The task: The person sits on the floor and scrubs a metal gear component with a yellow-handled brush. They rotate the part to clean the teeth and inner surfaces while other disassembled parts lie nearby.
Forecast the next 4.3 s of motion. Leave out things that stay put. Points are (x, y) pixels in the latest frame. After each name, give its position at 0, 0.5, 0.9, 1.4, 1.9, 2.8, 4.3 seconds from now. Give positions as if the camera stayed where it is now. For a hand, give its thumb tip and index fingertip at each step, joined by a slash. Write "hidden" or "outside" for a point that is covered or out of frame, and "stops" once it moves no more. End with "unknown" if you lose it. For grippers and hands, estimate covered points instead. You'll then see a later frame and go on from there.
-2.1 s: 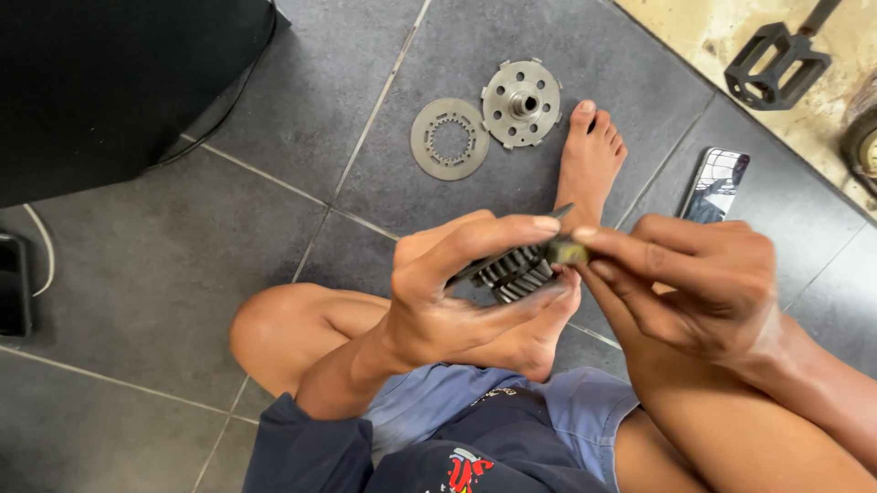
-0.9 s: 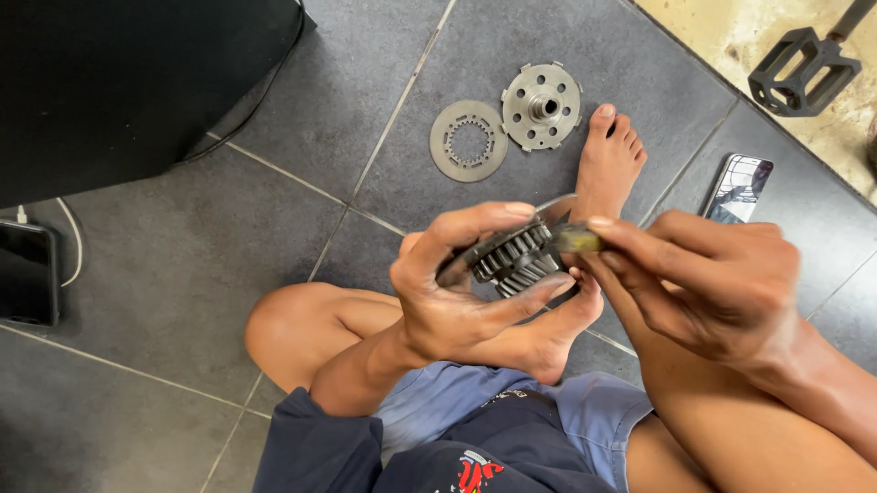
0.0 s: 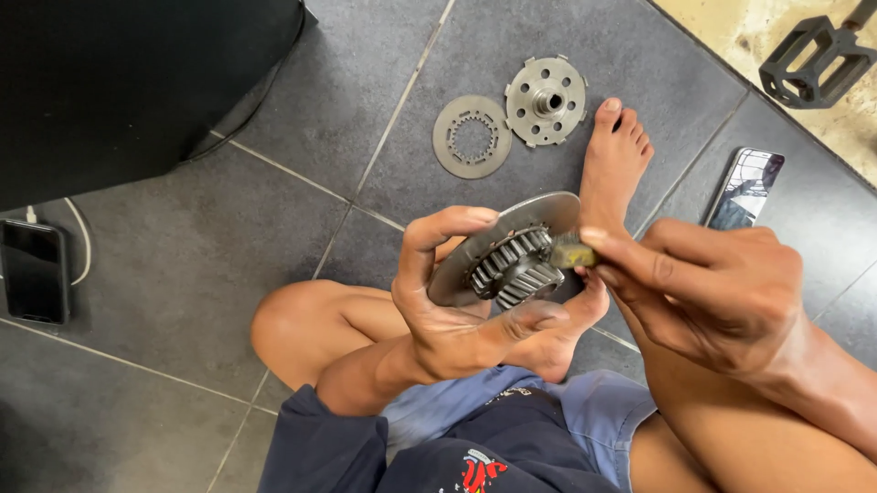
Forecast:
metal gear with disc: (510, 257) (514, 271) (471, 246) (432, 200) (497, 212) (509, 227) (533, 227)
yellow-handled brush: (578, 255) (567, 266) (614, 263) (590, 256) (583, 237) (572, 266) (607, 257)
left hand: (580, 298)/(491, 220) (579, 327)/(499, 246) (594, 289)/(579, 351) (376, 213)/(361, 140) (436, 205)/(468, 144) (434, 213)/(486, 155) (480, 209)/(526, 166)
right hand: (605, 269)/(595, 233) (602, 275)/(586, 245) (643, 273)/(634, 233) (613, 280)/(576, 225) (614, 232)/(598, 217) (589, 266)/(591, 247) (629, 253)/(625, 226)

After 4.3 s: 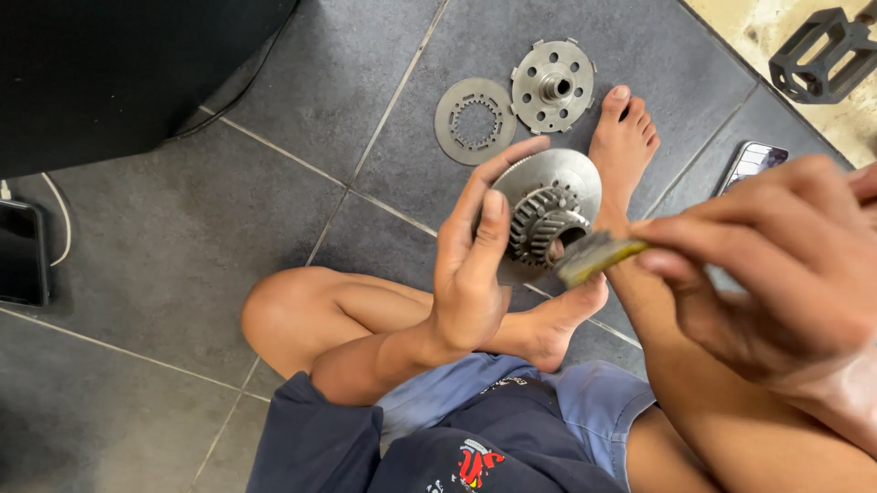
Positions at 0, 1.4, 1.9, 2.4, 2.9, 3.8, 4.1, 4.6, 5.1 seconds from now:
metal gear with disc: (545, 216) (543, 246) (520, 231) (521, 226) (521, 223) (516, 226) (516, 225) (518, 221) (490, 167)
yellow-handled brush: (622, 249) (596, 242) (560, 222) (552, 214) (555, 220) (555, 216) (556, 215) (552, 205) (531, 150)
left hand: (493, 196)/(539, 151) (562, 272)/(575, 200) (539, 236)/(549, 205) (544, 230)/(546, 218) (548, 225)/(546, 218) (551, 226)/(550, 214) (550, 228)/(553, 212) (490, 178)/(537, 184) (433, 132)/(494, 121)
right hand: (646, 245)/(642, 217) (608, 252)/(597, 234) (568, 228)/(565, 238) (562, 218)/(579, 250) (563, 222)/(585, 254) (567, 223)/(584, 258) (567, 223)/(585, 260) (564, 210)/(572, 245) (548, 154)/(585, 190)

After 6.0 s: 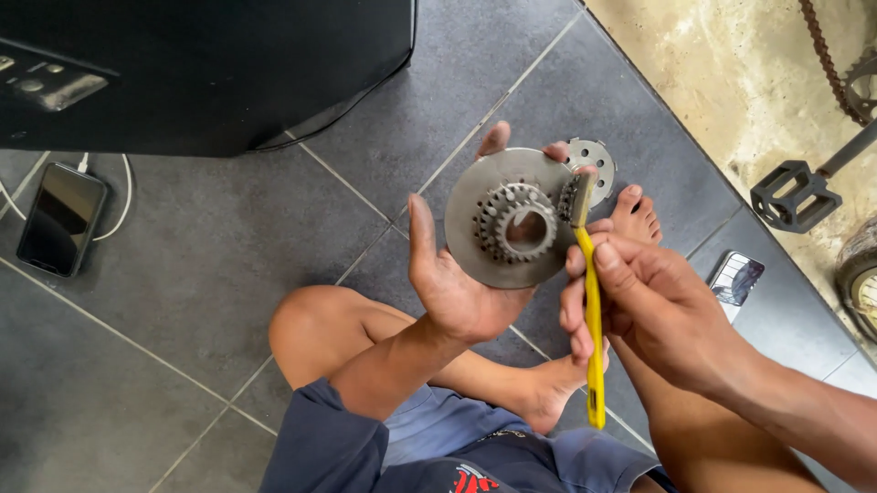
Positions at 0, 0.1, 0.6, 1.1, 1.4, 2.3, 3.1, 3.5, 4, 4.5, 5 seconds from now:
metal gear with disc: (513, 219) (515, 229) (503, 226) (510, 246) (504, 256) (490, 282) (502, 269) (507, 269) (513, 263) (519, 250) (506, 241)
yellow-handled brush: (591, 281) (581, 300) (585, 316) (594, 325) (589, 323) (585, 301) (617, 320) (628, 320) (613, 282) (581, 285) (610, 274)
left hand: (411, 194)/(502, 133) (405, 212)/(510, 143) (396, 211)/(487, 134) (404, 234)/(498, 158) (395, 250)/(488, 166) (416, 328)/(484, 213) (389, 241)/(486, 172) (403, 263)/(494, 182) (416, 241)/(505, 182) (440, 215)/(524, 171) (418, 210)/(498, 160)
right hand: (600, 249)/(566, 280) (594, 273)/(567, 308) (594, 295)/(569, 332) (602, 299)/(573, 336) (599, 304)/(570, 342) (598, 320)/(573, 331) (637, 321)/(617, 367) (658, 344)/(634, 308) (639, 302)/(625, 273) (621, 322)/(603, 298) (616, 308)/(624, 280)

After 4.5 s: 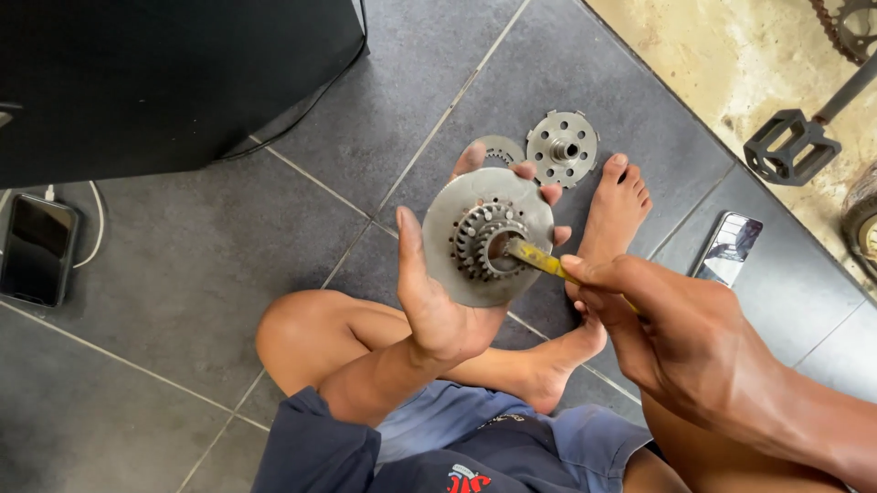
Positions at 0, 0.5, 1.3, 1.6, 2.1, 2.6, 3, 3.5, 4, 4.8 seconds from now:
metal gear with disc: (486, 237) (467, 231) (485, 235) (489, 235) (495, 237) (470, 230) (458, 229) (466, 236) (464, 230) (474, 235)
yellow-handled brush: (556, 267) (586, 253) (542, 247) (541, 259) (541, 252) (596, 241) (535, 277) (507, 278) (594, 228) (519, 277)
left hand: (400, 208)/(485, 152) (372, 205)/(451, 145) (414, 222)/(488, 151) (419, 218)/(494, 154) (427, 211)/(500, 156) (386, 210)/(460, 144) (377, 210)/(437, 151) (392, 220)/(439, 163) (388, 200)/(443, 157) (395, 201)/(464, 157)
right hand: (599, 302)/(580, 279) (594, 288)/(600, 258) (585, 280)/(561, 246) (583, 292)/(559, 258) (583, 285)/(559, 254) (625, 259)/(611, 236) (583, 297)/(553, 278) (559, 296)/(526, 278) (631, 245)/(616, 237) (592, 281)/(533, 271)

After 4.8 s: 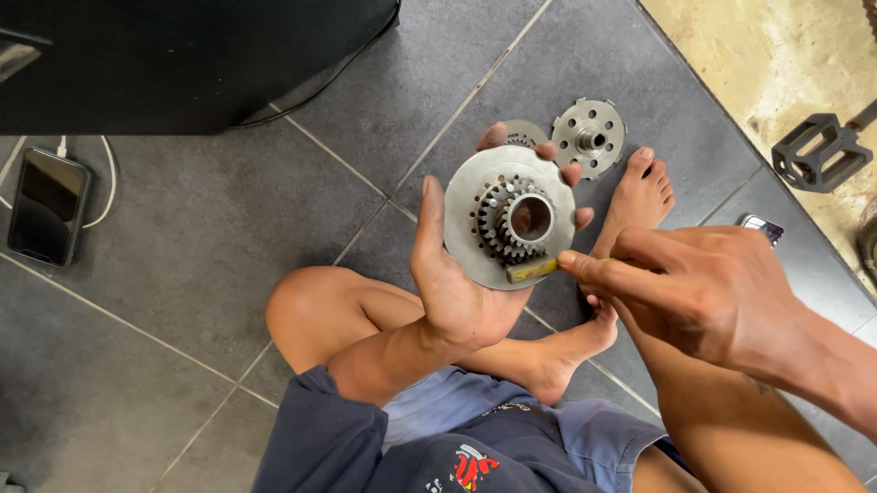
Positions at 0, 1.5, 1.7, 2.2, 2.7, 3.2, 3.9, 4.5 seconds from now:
metal gear with disc: (510, 218) (530, 225) (536, 226) (533, 242) (563, 263) (565, 274) (567, 281) (556, 276)
yellow-handled brush: (548, 266) (590, 266) (608, 252) (707, 203) (665, 225) (684, 234) (679, 231) (677, 243)
left hand: (430, 178)/(506, 136) (468, 178)/(540, 147) (472, 184)/(547, 148) (468, 250)/(548, 153) (537, 324)/(603, 191) (518, 365)/(597, 202) (513, 358)/(603, 209) (485, 357)/(595, 207)
right hand: (624, 274)/(566, 260) (645, 283)/(602, 271) (660, 240)/(639, 256) (721, 203)/(703, 187) (663, 230)/(672, 215) (665, 239)/(672, 221) (653, 239)/(678, 218) (651, 253)/(664, 233)

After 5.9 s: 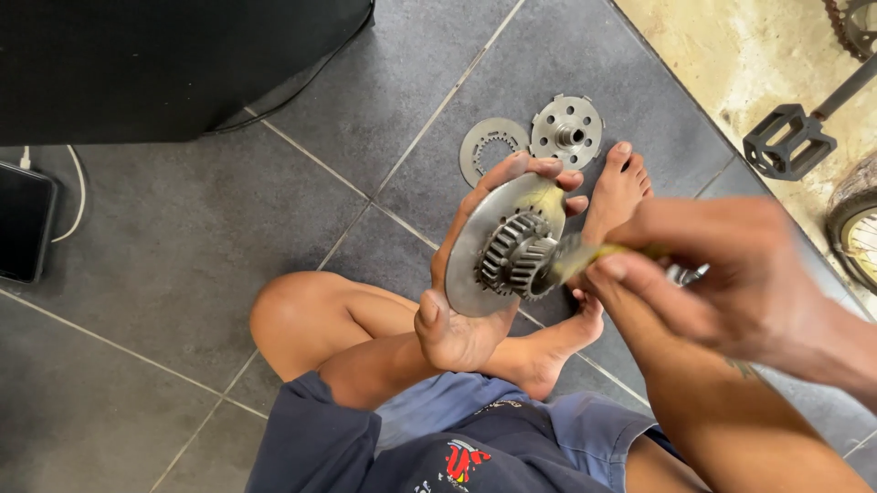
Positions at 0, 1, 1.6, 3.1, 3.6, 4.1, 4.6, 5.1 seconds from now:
metal gear with disc: (507, 246) (510, 239) (523, 264) hidden (780, 437) (682, 400) (638, 381) (677, 369)
yellow-handled brush: (606, 252) (596, 260) (616, 267) hidden (830, 372) (770, 379) (838, 373) outside
left hand: (422, 296)/(517, 167) (429, 269)/(527, 154) (440, 297)/(546, 164) unknown
right hand: (602, 262)/(597, 271) (609, 272)/(592, 284) (626, 278)/(593, 296) unknown

